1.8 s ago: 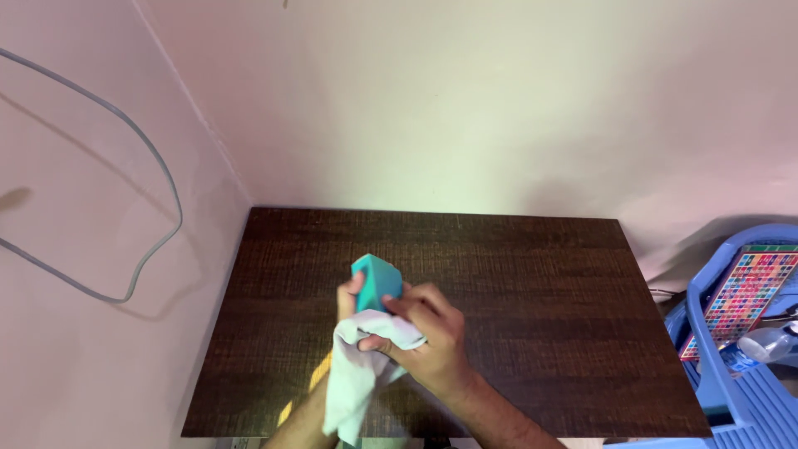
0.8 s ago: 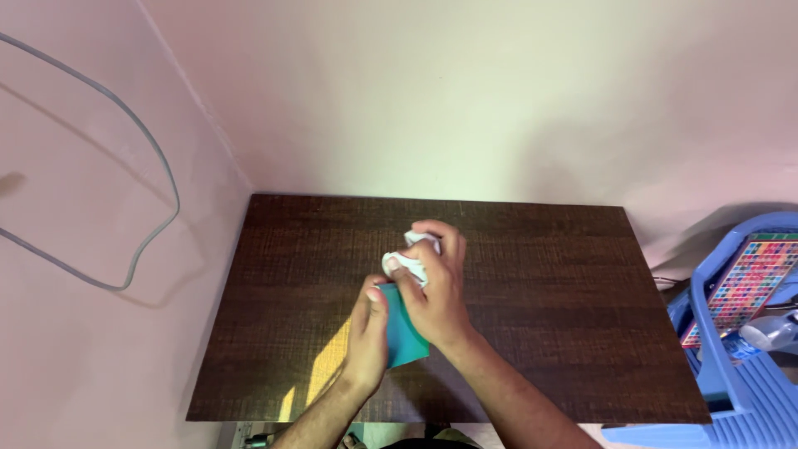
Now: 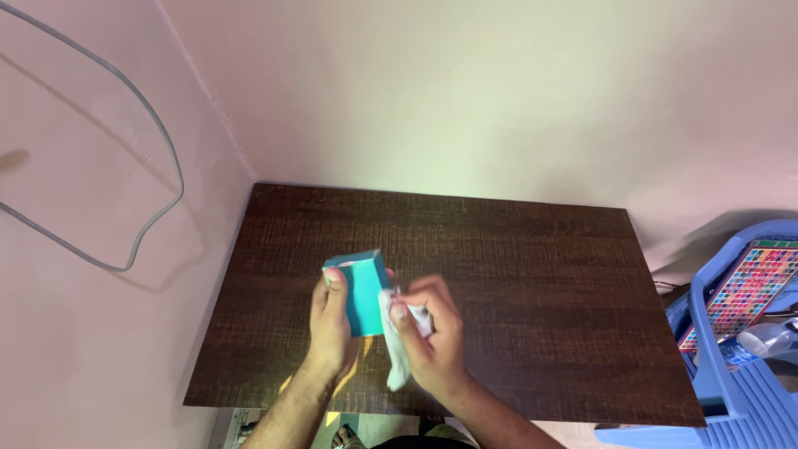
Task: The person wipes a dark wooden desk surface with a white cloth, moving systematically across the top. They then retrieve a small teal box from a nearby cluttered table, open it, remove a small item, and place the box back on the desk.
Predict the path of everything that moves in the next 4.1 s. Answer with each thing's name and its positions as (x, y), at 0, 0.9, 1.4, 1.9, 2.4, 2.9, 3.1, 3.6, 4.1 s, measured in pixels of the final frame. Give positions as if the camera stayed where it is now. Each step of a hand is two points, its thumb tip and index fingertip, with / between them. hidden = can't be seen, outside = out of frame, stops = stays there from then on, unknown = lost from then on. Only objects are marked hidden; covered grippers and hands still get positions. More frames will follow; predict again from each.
teal cardboard box: (360, 294) (388, 347) (393, 343) (397, 335) (394, 338) (395, 361) (394, 363) (408, 354) (422, 339)
white cloth: (400, 337) (442, 341) (454, 381) (449, 372) (443, 367) (445, 363) (444, 366) (467, 404) (470, 389)
blue glass perfume bottle with gold top: hidden hidden (400, 331) (401, 331) (402, 332) (407, 341) (409, 345) (412, 342) (419, 333)
left hand: (335, 277)/(367, 271) (414, 364)/(404, 339) (407, 369)/(404, 334) (416, 363)/(400, 305) (411, 368)/(409, 320) (414, 391)/(409, 348) (414, 385)/(400, 350) (415, 380)/(398, 357) (394, 353)/(398, 348)
right hand: (395, 307)/(400, 307) (433, 352)/(395, 314) (443, 332)/(415, 275) (437, 324)/(409, 333) (434, 348)/(416, 341) (431, 373)/(416, 353) (424, 376)/(420, 353) (428, 371)/(437, 335) (443, 349)/(444, 322)

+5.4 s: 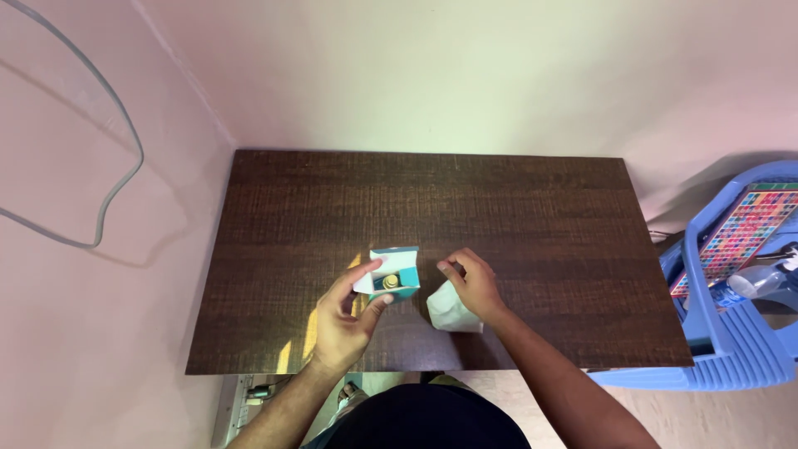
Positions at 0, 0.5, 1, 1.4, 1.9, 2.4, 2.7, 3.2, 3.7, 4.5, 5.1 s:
teal cardboard box: (394, 279) (401, 285) (395, 289) (391, 302) (377, 319) (356, 278) (356, 293) (333, 296) stops
white cloth: (451, 311) (442, 312) (442, 312) (442, 312) (442, 312) (442, 312) (442, 312) (442, 312) (452, 289) (522, 412) (407, 258)
blue glass perfume bottle with gold top: (390, 282) (402, 288) (405, 289) (405, 291) (420, 289) (428, 280) (431, 277) (403, 275) (397, 301) (445, 326) hidden
left hand: (391, 304)/(380, 264) (403, 305)/(401, 272) (402, 306)/(407, 273) (399, 310)/(407, 270) (383, 318)/(399, 274) (356, 294)/(335, 251) (348, 313)/(345, 276) (415, 293)/(403, 257) (426, 322)/(394, 286) (492, 378)/(421, 272) (392, 252)/(417, 250)
right hand: (443, 269)/(446, 268) (430, 307)/(416, 289) (425, 298)/(441, 293) (423, 297)/(418, 294) (451, 282)/(437, 273) (454, 282)/(448, 263) (450, 278)/(443, 262) (417, 273)/(413, 255) (424, 321)/(436, 294) (476, 272)/(468, 274) (410, 249)/(413, 238)

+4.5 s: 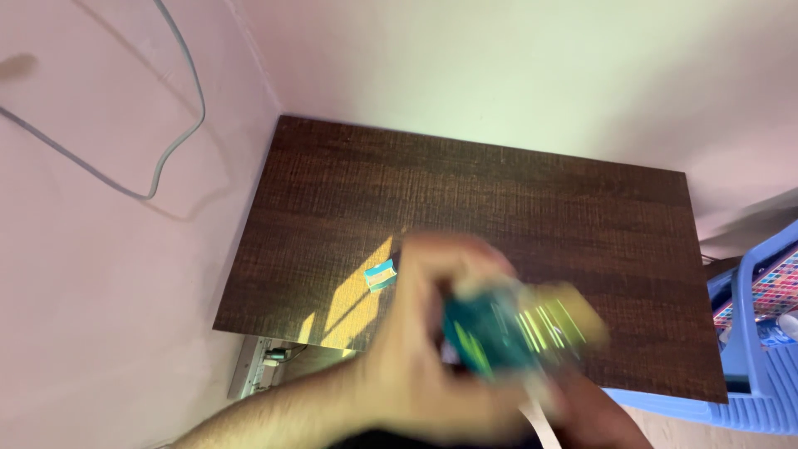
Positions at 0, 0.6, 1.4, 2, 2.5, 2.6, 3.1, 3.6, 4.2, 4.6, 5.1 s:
white cloth: (540, 422) (465, 251) (482, 250) (483, 262) (472, 280) (452, 281) (459, 264) (471, 266) (478, 262) (488, 251) (511, 247)
blue glass perfume bottle with gold top: (505, 331) hidden hidden (429, 261) (419, 255) (418, 238) (426, 225) (421, 232) (432, 237) (432, 236) (465, 248)
left hand: (551, 393)/(486, 269) (432, 241)/(454, 242) (448, 271)/(433, 281) (401, 227)/(439, 258) (397, 219)/(423, 253) (387, 217)/(415, 232) (405, 235)/(440, 210) (437, 234)/(433, 231) (400, 223)/(421, 230) (436, 229)/(431, 237) (479, 268)/(469, 230)
right hand: (504, 272)/(495, 273) (452, 240)/(453, 229) (455, 223)/(464, 251) (471, 227)/(448, 209) (452, 244)/(444, 219) (429, 262)/(445, 225) (424, 262)/(452, 216) (436, 253)/(444, 234) (443, 253)/(451, 247) (474, 238)/(471, 219) (514, 215)/(490, 228)

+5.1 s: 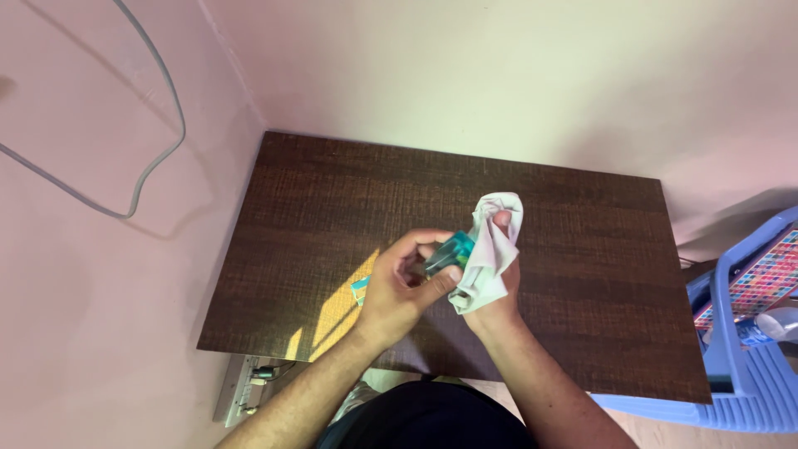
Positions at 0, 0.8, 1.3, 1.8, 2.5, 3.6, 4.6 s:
teal cardboard box: (360, 291) (360, 291) (360, 291) (360, 276) (360, 265) (382, 280) (389, 279)
white cloth: (489, 252) (489, 241) (447, 290) (433, 307) stops
blue glass perfume bottle with gold top: (449, 254) (432, 250) (353, 255) (377, 272) (403, 284) (404, 268) (408, 249)
left hand: (463, 274)/(452, 237) (429, 242)/(415, 226) (357, 252)/(349, 237) (388, 280)/(371, 261) (365, 290)/(369, 275) (391, 284)/(396, 248) (398, 264)/(399, 249)
right hand: (495, 220)/(474, 234) (451, 230)/(451, 238) (445, 294)/(458, 272) (389, 275)/(389, 258) (409, 287)/(413, 272) (409, 281)/(409, 259) (414, 265)/(437, 224)

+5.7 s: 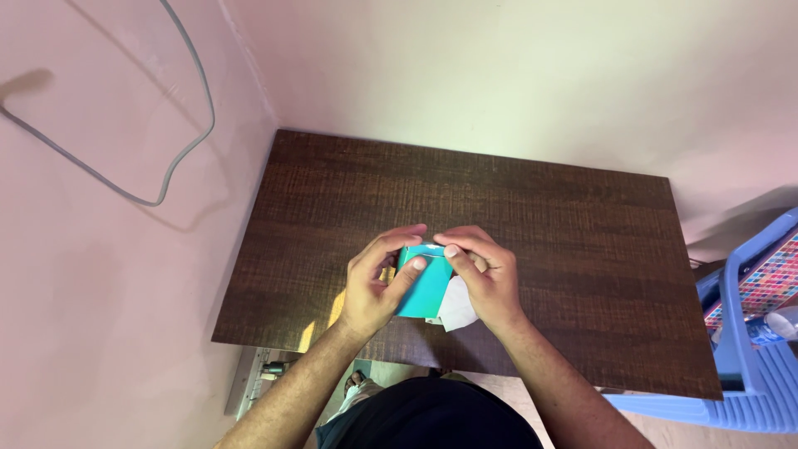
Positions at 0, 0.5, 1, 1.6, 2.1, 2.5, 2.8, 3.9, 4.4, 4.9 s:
teal cardboard box: (423, 282) (428, 289) (430, 290) (426, 280) (412, 269) (405, 267) (388, 261) (398, 254) (437, 292) (482, 287)
white cloth: (456, 306) (456, 306) (456, 306) (456, 306) (456, 306) (456, 306) (442, 295) (433, 275) (465, 286) (504, 294)
left hand: (423, 259)/(419, 237) (429, 267)/(426, 258) (434, 271)/(427, 268) (427, 272)/(427, 272) (404, 242)/(409, 238) (395, 246)/(394, 231) (357, 234)/(374, 228) (405, 248)/(392, 235) (444, 281)/(426, 258) (492, 291)/(456, 251)
right hand: (447, 251)/(437, 239) (443, 250)/(438, 241) (444, 253)/(439, 249) (442, 261)/(436, 253) (429, 269)/(435, 235) (415, 288)/(418, 251) (439, 303)/(441, 272) (416, 248)/(422, 247) (438, 253)/(433, 253) (474, 247)/(463, 257)

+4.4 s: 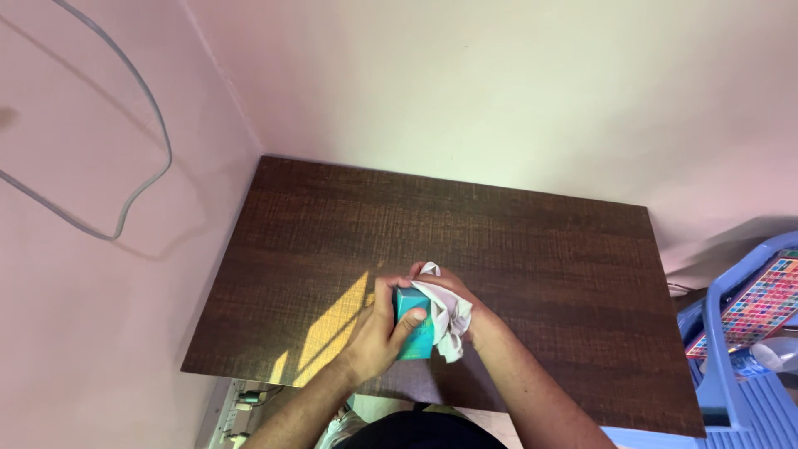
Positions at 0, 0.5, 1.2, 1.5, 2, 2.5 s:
teal cardboard box: (414, 322) (460, 318) (445, 271) (440, 245) (428, 178) (426, 168)
white cloth: (448, 314) (489, 322) (446, 338) (456, 336) stops
left hand: (420, 312)/(405, 287) (469, 322)/(435, 280) (455, 274)/(430, 259) (444, 251)/(427, 232) (420, 187)/(416, 176) (418, 178)/(415, 162)
right hand: (419, 281)/(414, 281) (454, 276)/(444, 286) (454, 317)/(458, 273) (447, 259)/(450, 232) (435, 183)/(439, 165) (436, 177)/(440, 167)

